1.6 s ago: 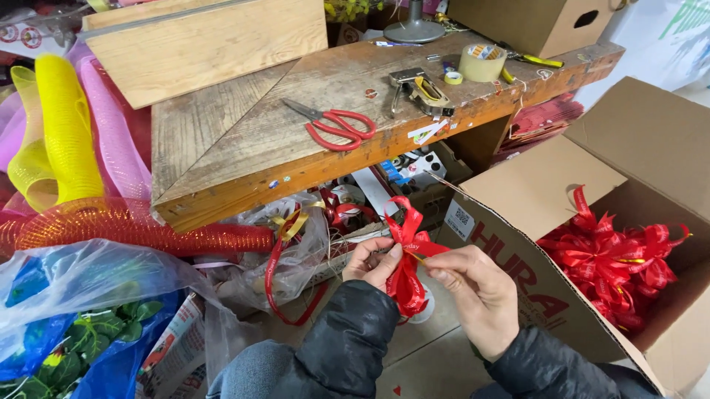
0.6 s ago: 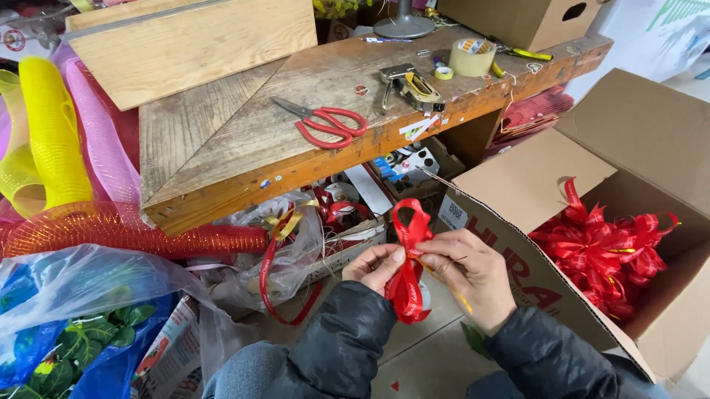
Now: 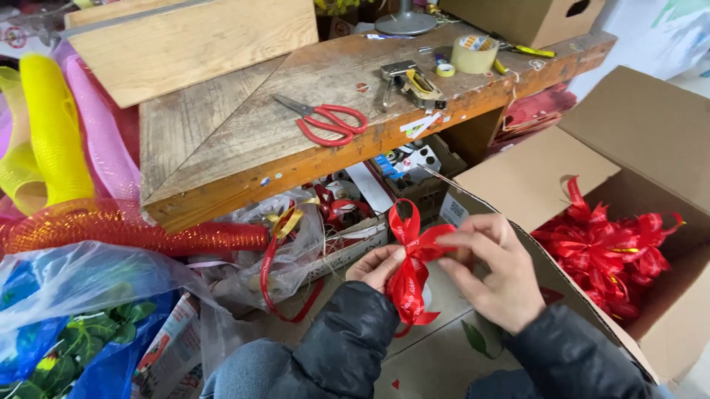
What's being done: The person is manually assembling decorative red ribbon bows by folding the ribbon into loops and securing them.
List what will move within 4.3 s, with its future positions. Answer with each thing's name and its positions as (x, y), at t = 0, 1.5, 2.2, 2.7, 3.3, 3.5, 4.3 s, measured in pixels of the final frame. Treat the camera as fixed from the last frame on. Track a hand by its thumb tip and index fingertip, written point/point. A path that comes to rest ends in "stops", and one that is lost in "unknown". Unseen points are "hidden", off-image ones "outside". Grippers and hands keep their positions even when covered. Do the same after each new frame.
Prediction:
red ribbon bow with gold twist tie: (410, 257) (424, 263) (435, 287) (442, 280) (429, 248) (413, 249) (433, 254)
left hand: (405, 252)/(402, 249) (418, 262)/(416, 255) (439, 279)/(433, 254) (437, 280)/(436, 262) (419, 272)/(425, 265) (409, 263)/(405, 254) (422, 273)/(423, 278)
right hand: (440, 262)/(436, 241) (442, 264)/(436, 262) (440, 265)/(434, 264) (440, 248)/(432, 247) (435, 260)/(437, 267) (455, 249)/(471, 222) (441, 260)/(440, 273)

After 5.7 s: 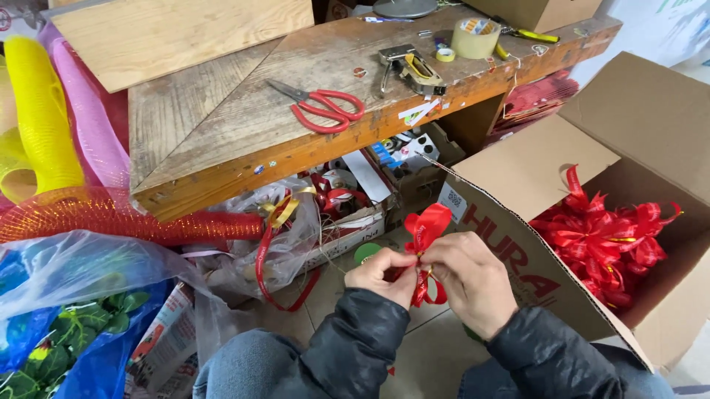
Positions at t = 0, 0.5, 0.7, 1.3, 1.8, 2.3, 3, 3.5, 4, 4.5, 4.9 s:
red ribbon bow with gold twist tie: (425, 253) (416, 241) (420, 248) (425, 261) (423, 246) (424, 253) (412, 250) (406, 246) (404, 244) (409, 242) (434, 250)
left hand: (415, 263)/(415, 265) (409, 256)/(406, 249) (422, 258)/(412, 246) (423, 266)/(420, 254) (413, 268)/(412, 261) (420, 272)/(415, 265) (401, 272)/(403, 265) (401, 266)/(400, 261) (393, 246)/(402, 242) (399, 257)/(404, 242) (415, 258)/(401, 243)
right hand: (433, 261)/(424, 260) (450, 262)/(444, 238) (452, 241)/(452, 210) (480, 227)/(482, 206) (427, 262)/(421, 250) (429, 260)/(424, 254) (571, 207)/(569, 202) (535, 235)/(529, 241) (461, 258)/(462, 230) (494, 227)/(463, 224) (459, 251)/(460, 249)

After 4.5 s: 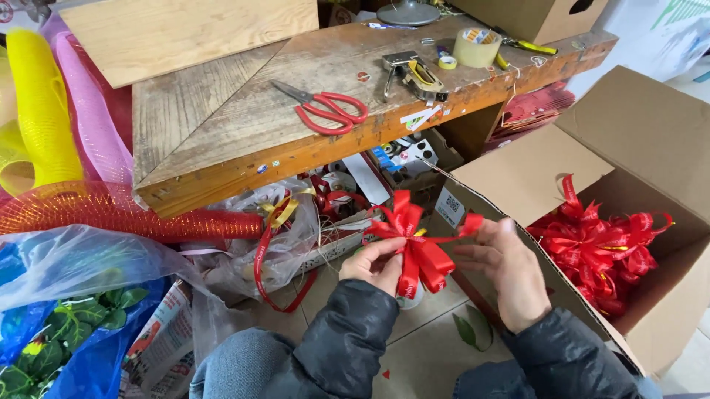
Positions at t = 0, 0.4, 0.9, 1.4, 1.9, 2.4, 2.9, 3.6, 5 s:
red ribbon bow with gold twist tie: (410, 242) (435, 250) (433, 273) (443, 273) (434, 279) (430, 270) (432, 271) (465, 253) (424, 279)
left hand: (400, 256)/(405, 241) (416, 257)/(403, 243) (432, 270)/(424, 259) (439, 286)/(427, 259) (436, 282)/(439, 265) (424, 261)/(420, 246) (432, 273)/(414, 243) (421, 281)/(420, 250) (427, 280)/(417, 265)
right hand: (494, 229)/(464, 225) (459, 252)/(460, 249) (455, 253)/(439, 232) (461, 248)/(457, 239) (467, 248)/(464, 238) (439, 267)/(440, 241) (439, 265)/(443, 248) (475, 243)/(473, 222) (451, 257)/(453, 225)

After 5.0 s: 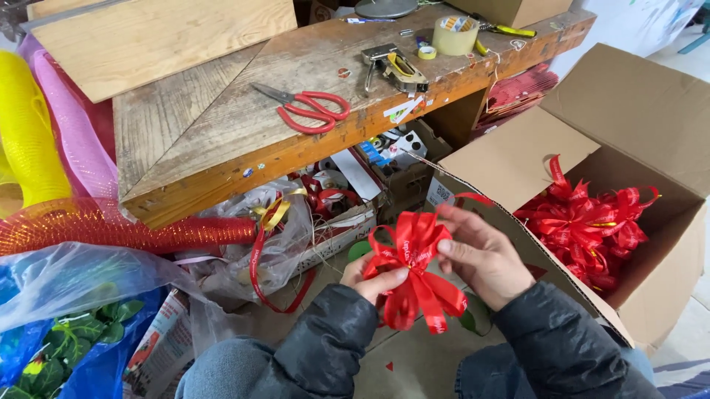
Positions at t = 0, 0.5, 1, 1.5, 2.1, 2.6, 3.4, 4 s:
red ribbon bow with gold twist tie: (413, 269) (412, 264) (447, 225) (323, 226) (274, 235) (312, 224) (329, 219) (321, 210)
red-handled scissors: (304, 106) (304, 106) (304, 106) (304, 106) (314, 115) (405, 264) (391, 287) (401, 281)
left hand: (414, 270)/(405, 256) (411, 261)/(401, 256) (384, 287)/(384, 262) (314, 229)/(320, 197) (291, 234)/(278, 185) (325, 236)/(317, 184) (353, 243)/(342, 188) (339, 226)/(317, 175)
right hand: (437, 245)/(438, 214) (433, 245)/(436, 229) (483, 212)/(487, 203) (387, 179)/(387, 170) (336, 139)/(340, 129) (424, 299)/(404, 273) (401, 301)/(382, 312) (419, 292)/(386, 302)

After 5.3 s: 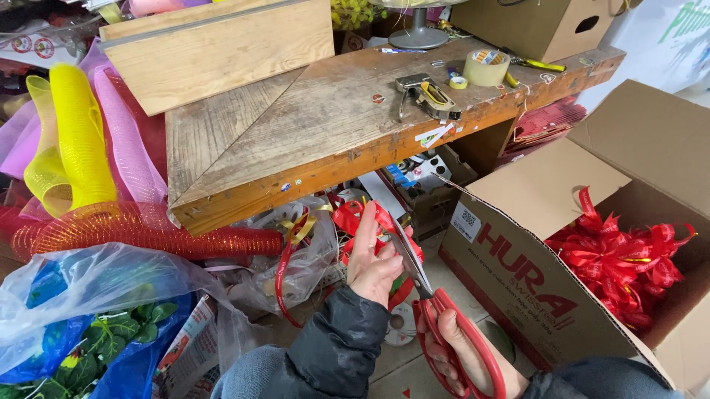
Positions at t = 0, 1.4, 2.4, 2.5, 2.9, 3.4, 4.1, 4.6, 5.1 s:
red ribbon bow with gold twist tie: (368, 227) (337, 251) hidden hidden hidden hidden hidden hidden hidden
red-handled scissors: (433, 301) (336, 135) stops
red printed ribbon strip: hidden (389, 335) (389, 335) (389, 335) (389, 335) (375, 336) (386, 298) (521, 158) (483, 248)
left hand: (397, 256)/(373, 206) (330, 223)/(348, 226) (357, 244)/(372, 237) (359, 246)/(374, 241) (362, 246)/(373, 242) (334, 237)/(346, 233) (342, 242)/(353, 240) unknown
right hand: (443, 305)/(416, 335) (344, 247)/(334, 236) (545, 224)/(542, 241) (565, 206)/(548, 219) (562, 143)/(552, 142) (390, 333)/(395, 333) (393, 301)/(394, 294) (494, 209)/(488, 205) (482, 261)/(470, 241)

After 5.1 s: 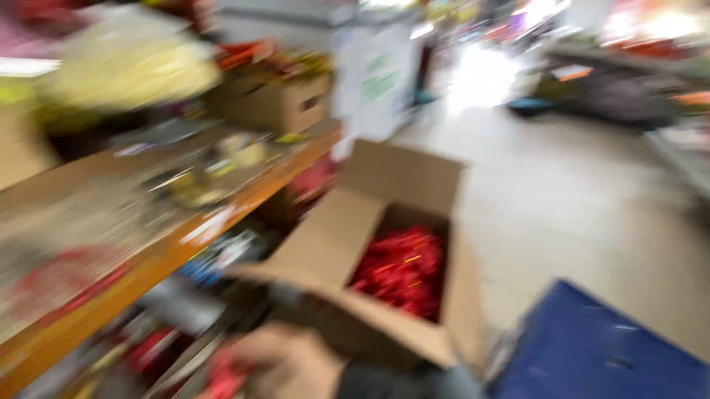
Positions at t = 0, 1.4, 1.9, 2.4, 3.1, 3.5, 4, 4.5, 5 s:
red printed ribbon strip: (225, 375) outside outside outside outside outside outside outside outside
open HURA cardboard box of bows: (377, 272) (377, 272) (377, 272) (377, 272) (377, 272) (375, 274) (347, 314) stops
right hand: (237, 383)/(224, 363) (269, 345)/(259, 344) (262, 366)/(252, 365) (255, 367)/(251, 363) (348, 298)/(345, 291) (347, 297)/(348, 299) (262, 386)/(255, 381) outside/(242, 397) outside

